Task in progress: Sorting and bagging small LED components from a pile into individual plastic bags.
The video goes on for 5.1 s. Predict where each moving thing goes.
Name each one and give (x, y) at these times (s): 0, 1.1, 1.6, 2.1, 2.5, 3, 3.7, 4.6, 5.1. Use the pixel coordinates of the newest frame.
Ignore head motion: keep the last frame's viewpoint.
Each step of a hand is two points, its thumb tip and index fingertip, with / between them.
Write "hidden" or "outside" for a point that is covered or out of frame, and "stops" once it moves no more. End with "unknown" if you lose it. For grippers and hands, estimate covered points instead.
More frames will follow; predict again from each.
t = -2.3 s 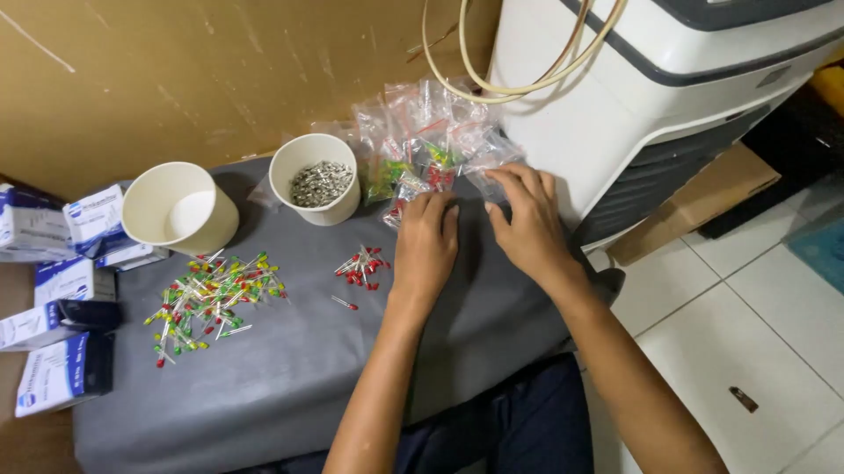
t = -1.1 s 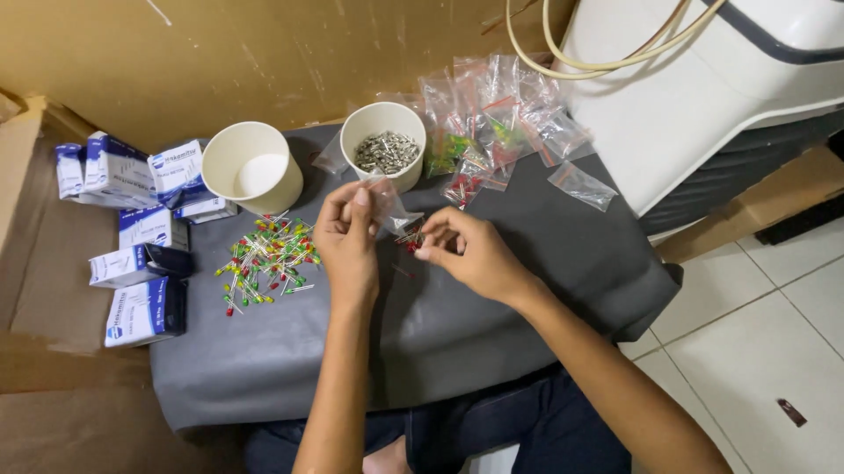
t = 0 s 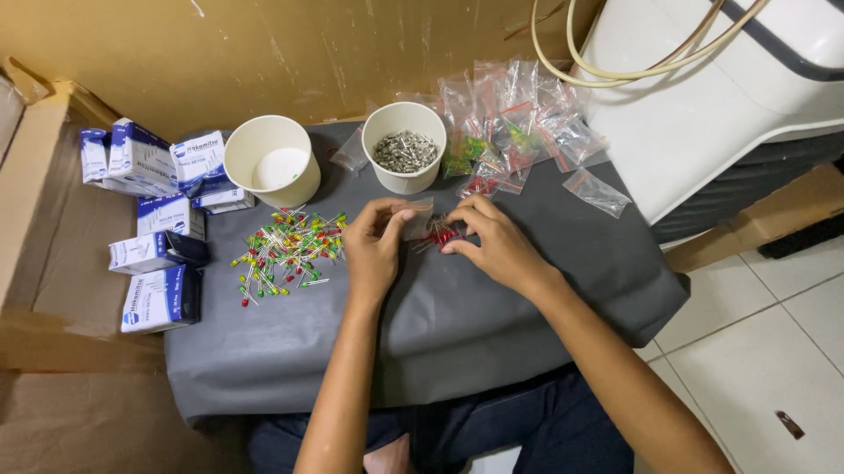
small clear zip bag: (414, 219) (390, 211) (397, 208) (398, 212) (400, 212) (396, 215) (405, 221) (404, 213) (405, 214)
left hand: (413, 209)/(408, 203) (384, 199)/(387, 197) (392, 204)/(396, 194) (394, 204)/(398, 198) (394, 205)/(398, 199) (387, 208)/(392, 198) (398, 210)/(404, 204) (397, 205)/(401, 196) (398, 205)/(401, 196)
right hand: (448, 249)/(446, 224) (429, 257)/(414, 236) (426, 246)/(424, 219) (427, 241)/(424, 218) (427, 244)/(426, 221) (425, 244)/(424, 223) (425, 247)/(423, 221) (437, 236)/(426, 222) (438, 237)/(427, 223)

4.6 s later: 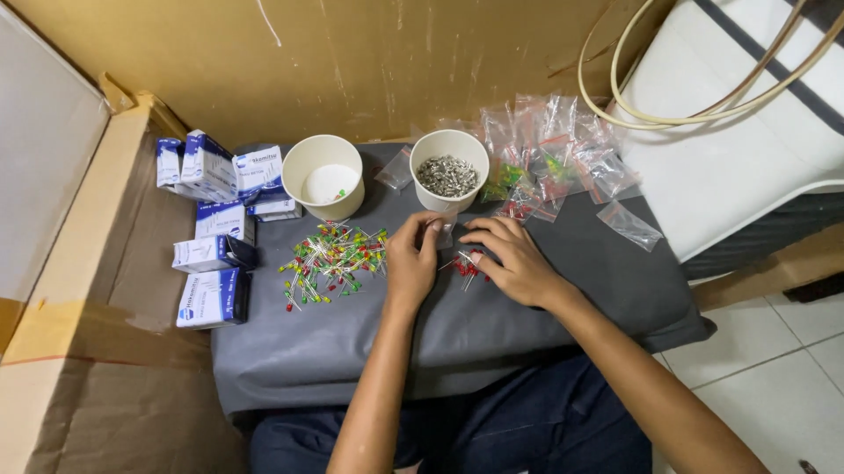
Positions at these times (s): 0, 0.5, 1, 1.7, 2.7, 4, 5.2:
small clear zip bag: (444, 233) (445, 233) (446, 232) (456, 238) (461, 242) stops
left hand: (439, 225)/(443, 217) (439, 225)/(443, 217) (438, 223)/(444, 216) (452, 231)/(454, 228) (458, 237)/(462, 236) stops
right hand: (473, 256)/(462, 243) (473, 257)/(463, 243) (468, 263)/(464, 249) (471, 263)/(471, 258) (479, 223)/(476, 220) (489, 217)/(483, 222) (480, 228)/(472, 226)

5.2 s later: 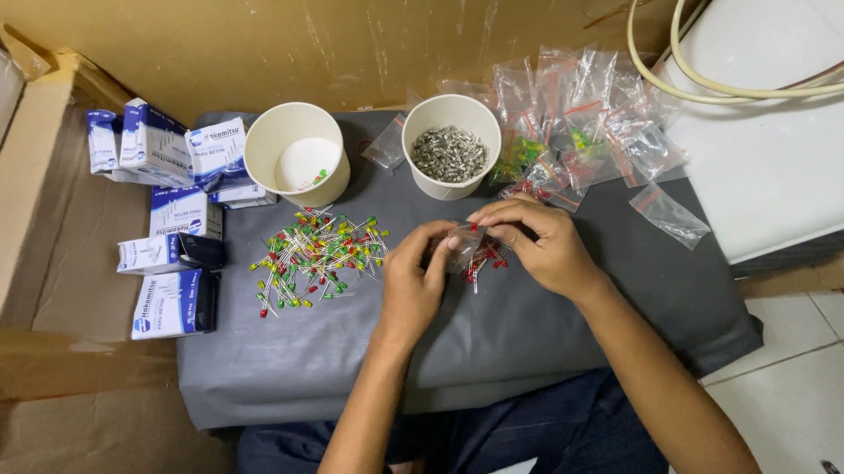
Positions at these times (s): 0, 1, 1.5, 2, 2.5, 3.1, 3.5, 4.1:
small clear zip bag: (463, 248) (462, 251) (462, 245) (465, 240) (473, 223) (469, 216) (475, 215) (483, 209)
left hand: (457, 238)/(459, 227) (456, 242)/(460, 231) (469, 245)/(464, 228) (487, 258)/(470, 219) (480, 256)/(461, 211) (453, 234)/(456, 232) stops
right hand: (487, 224)/(477, 222) (475, 243)/(474, 234) (486, 221)/(483, 224) (491, 223)/(494, 213) (504, 206)/(507, 195) (497, 222)/(512, 176) (484, 230)/(491, 191) (495, 220)/(503, 185)

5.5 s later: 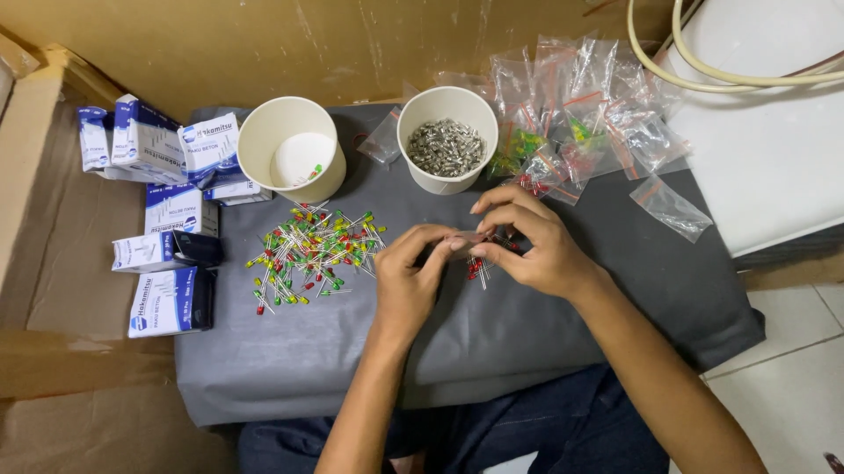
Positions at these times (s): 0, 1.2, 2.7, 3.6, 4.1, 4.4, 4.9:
small clear zip bag: (467, 241) (437, 220) (472, 244) (431, 223) (449, 236) (465, 239) (470, 243)
red LED: hidden hidden hidden (488, 255) (491, 222) (496, 227) (481, 229)
left hand: (460, 239)/(459, 238) (428, 222)/(428, 209) (464, 243)/(463, 236) (416, 221)/(417, 206) (441, 230)/(443, 226) (460, 241)/(455, 235) (465, 243)/(465, 237)
right hand: (471, 247)/(477, 229) (494, 235)/(493, 235) (493, 217)/(488, 213) (495, 256)/(498, 252) (499, 217)/(499, 219) (499, 219)/(499, 220) (492, 226)/(491, 220)

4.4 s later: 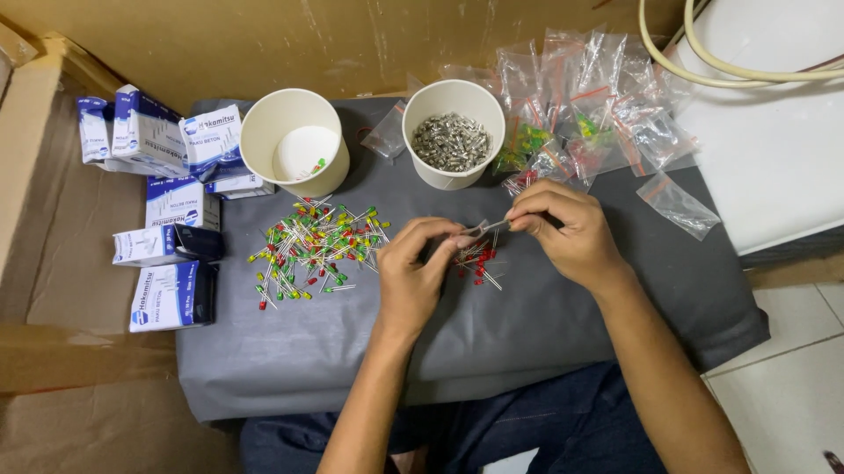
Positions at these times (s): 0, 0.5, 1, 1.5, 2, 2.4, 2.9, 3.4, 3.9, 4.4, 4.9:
red LED: (501, 224) (487, 225) (481, 234) hidden hidden hidden hidden hidden hidden hidden hidden
red LED: hidden hidden hidden hidden (491, 242) (498, 218) (492, 228) stops
left hand: (465, 238)/(461, 231) (470, 240)/(470, 233) (468, 239)/(464, 234) (449, 226)/(451, 216) (444, 224)/(447, 215) (461, 236)/(456, 225) (471, 239)/(468, 229) (467, 232)/(467, 224) (465, 232)/(466, 225) (476, 238)/(476, 230) (476, 238)/(478, 229)
right hand: (505, 216)/(505, 217) (498, 222)/(497, 216) (491, 236)/(489, 230) (493, 233)/(486, 225) (498, 236)/(502, 239) (508, 211)/(506, 215) (501, 217)/(496, 219) (503, 215)/(503, 214) (495, 215)/(496, 214) stops

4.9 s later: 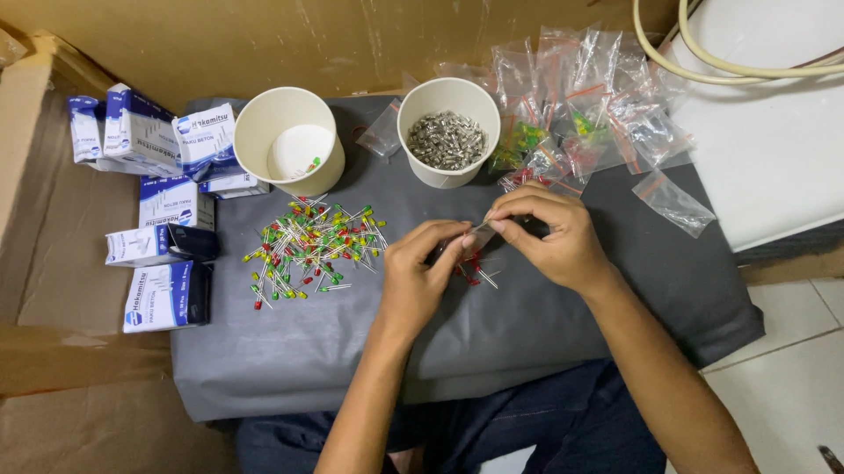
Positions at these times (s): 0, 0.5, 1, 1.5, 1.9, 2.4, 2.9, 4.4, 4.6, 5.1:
small clear zip bag: (477, 238) (471, 233) (471, 237) (470, 237) (460, 229) (440, 217) (443, 230) (464, 230) (462, 234) (468, 238)
red LED: hidden hidden hidden hidden hidden (475, 248) (494, 214) (477, 212) (476, 217) (475, 221)
left hand: (471, 237)/(473, 227) (461, 230)/(462, 222) (466, 233)/(466, 224) (463, 231)/(465, 222) (449, 225)/(448, 219) (428, 216)/(425, 208) (446, 225)/(434, 214) (457, 227)/(461, 220) (454, 227)/(455, 215) (459, 228)/(464, 219)
right hand: (491, 219)/(491, 218) (500, 208)/(501, 210) (491, 216)/(492, 216) (495, 214)/(494, 217) (490, 220)/(493, 182) (481, 243)/(481, 242) (499, 208)/(503, 203) (486, 223)/(482, 207) (484, 222)/(482, 211) (492, 209)/(484, 209)

